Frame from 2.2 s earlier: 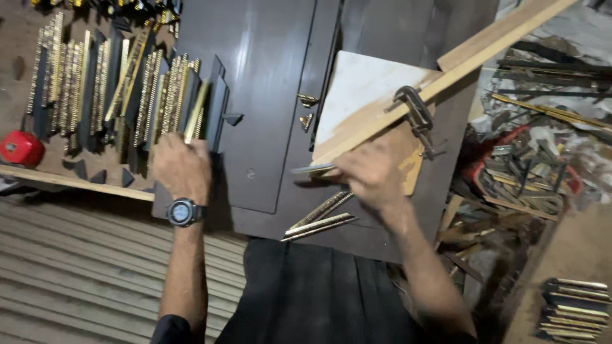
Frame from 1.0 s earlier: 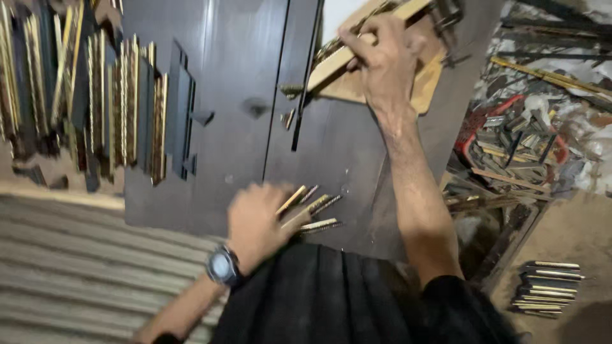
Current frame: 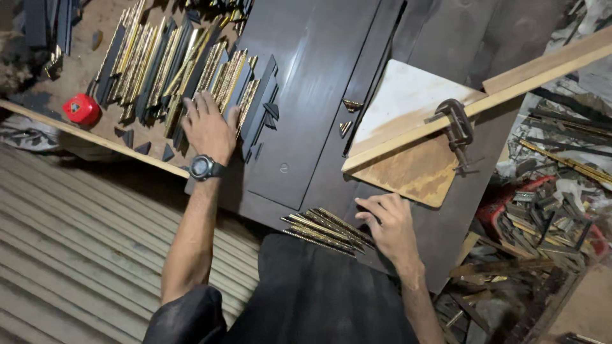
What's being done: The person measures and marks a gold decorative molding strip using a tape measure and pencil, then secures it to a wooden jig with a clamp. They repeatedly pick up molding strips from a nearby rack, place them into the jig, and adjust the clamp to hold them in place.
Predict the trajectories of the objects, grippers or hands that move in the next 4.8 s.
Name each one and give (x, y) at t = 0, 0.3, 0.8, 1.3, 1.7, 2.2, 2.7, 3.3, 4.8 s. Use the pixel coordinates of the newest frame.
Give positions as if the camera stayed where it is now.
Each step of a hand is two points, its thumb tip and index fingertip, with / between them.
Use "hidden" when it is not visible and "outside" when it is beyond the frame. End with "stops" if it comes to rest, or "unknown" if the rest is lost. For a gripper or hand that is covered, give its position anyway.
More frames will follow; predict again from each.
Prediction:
bunch of gold and black molding strips: (229, 91) (266, 95) (267, 97) (268, 100) stops
gold molding strip: hidden hidden hidden hidden (303, 129) (321, 136) (341, 144) (386, 141) (341, 214)
left hand: (236, 106)/(210, 89) (247, 113)/(235, 105) (278, 104)/(267, 91) (298, 128)/(296, 113) (273, 126)/(282, 126) (275, 65)/(274, 66) (307, 160)/(309, 146) (339, 156)/(333, 153) (344, 163)/(345, 154)
right hand: (359, 215)/(358, 201) (360, 209)/(362, 196) (329, 220)/(325, 218) (300, 239)/(305, 225) (356, 214)/(358, 209) (357, 212)/(359, 207) (388, 158)/(403, 135) (385, 154)/(385, 143) (383, 158)/(378, 141)

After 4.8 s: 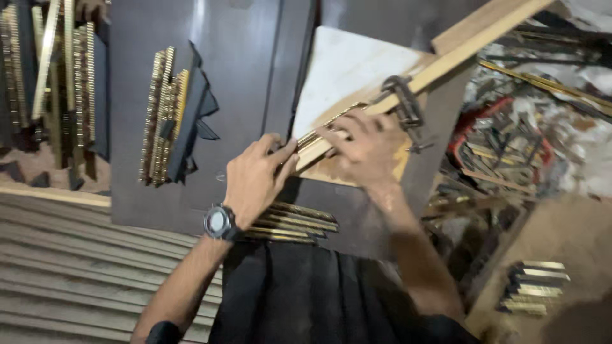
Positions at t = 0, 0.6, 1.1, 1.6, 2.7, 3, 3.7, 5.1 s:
wooden jig with clamp: (359, 113) (353, 116) (353, 116) (357, 114) (354, 112) (354, 112) (346, 110) (384, 75)
gold molding strip: (327, 125) (317, 147) hidden hidden hidden hidden hidden hidden
gold molding strip: hidden (153, 116) (297, 154) (323, 126) (304, 206) (304, 206) hidden hidden
gold molding strip: hidden hidden hidden hidden (284, 137) (326, 121) (317, 123) hidden
gold molding strip: hidden hidden hidden hidden hidden hidden (169, 116) (351, 86)
left hand: (290, 159)/(289, 148) (154, 134)/(143, 131) (270, 165)/(270, 149) (283, 151)/(278, 147) (241, 161)/(237, 149) (293, 149)/(288, 142) (162, 145)/(153, 143) (202, 141)/(187, 129)
right hand: (332, 139)/(321, 123) (341, 146)/(327, 137) (296, 151)/(292, 140) (325, 148)/(316, 123) (328, 175)/(326, 162) (331, 166)/(329, 143) (335, 141)/(322, 122) (354, 105)/(341, 91)

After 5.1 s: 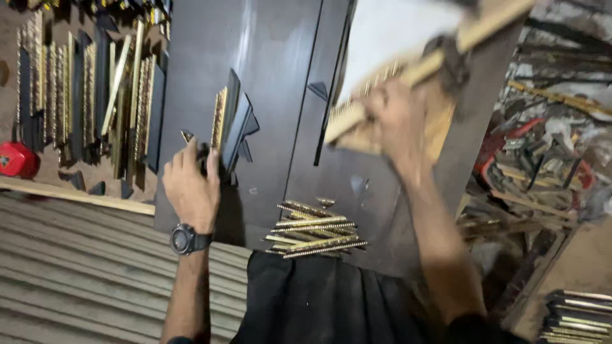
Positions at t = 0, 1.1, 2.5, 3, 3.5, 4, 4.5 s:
wooden jig with clamp: (397, 81) (374, 127) (369, 124) (389, 75) (378, 128) (375, 127) (397, 125)
gold molding strip: (219, 119) (340, 137) hidden hidden hidden hidden hidden
gold molding strip: hidden (217, 141) (324, 145) (352, 86) (333, 167) hidden hidden
gold molding strip: hidden (214, 106) (214, 106) (214, 106) (207, 98) (329, 137) (362, 135)
left hand: (216, 145)/(202, 134) (306, 161)/(299, 159) (294, 166)/(290, 156) (272, 135)/(265, 137) (192, 126)/(188, 120) (291, 175)/(294, 156) (302, 155)/(297, 151)
right hand: (366, 110)/(353, 96) (328, 167)/(333, 140) (318, 137)/(320, 130) (356, 98)/(352, 87) (344, 161)/(337, 148) (318, 151)/(317, 139) (353, 147)/(350, 127)

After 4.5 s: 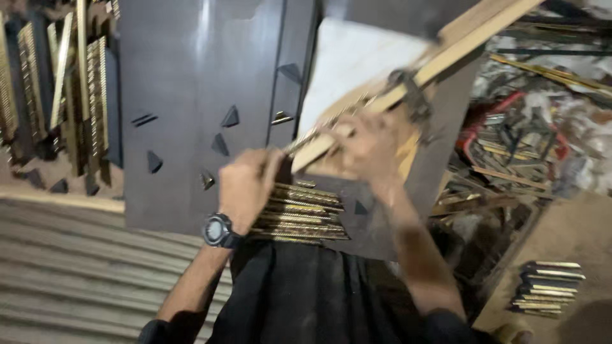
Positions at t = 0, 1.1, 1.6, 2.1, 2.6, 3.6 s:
wooden jig with clamp: (363, 110) (329, 106) (337, 122) (331, 119) (337, 102) (323, 121)
gold molding strip: (330, 124) (300, 121) (275, 193) hidden hidden hidden
bunch of gold molding strips: hidden (146, 103) (149, 115) (137, 138) (137, 138) (140, 121)
gold molding strip: hidden hidden hidden (288, 140) (302, 118) (269, 192)
left hand: (272, 150)/(267, 147) (163, 114)/(128, 92) (113, 120)/(89, 106) (261, 173)/(258, 158) (231, 170)/(227, 165) (140, 159)/(123, 155)
right hand: (325, 137)/(319, 117) (309, 140)/(297, 115) (300, 193)/(294, 188) (283, 144)/(293, 130) (318, 117)/(300, 102) (291, 214)/(289, 204)

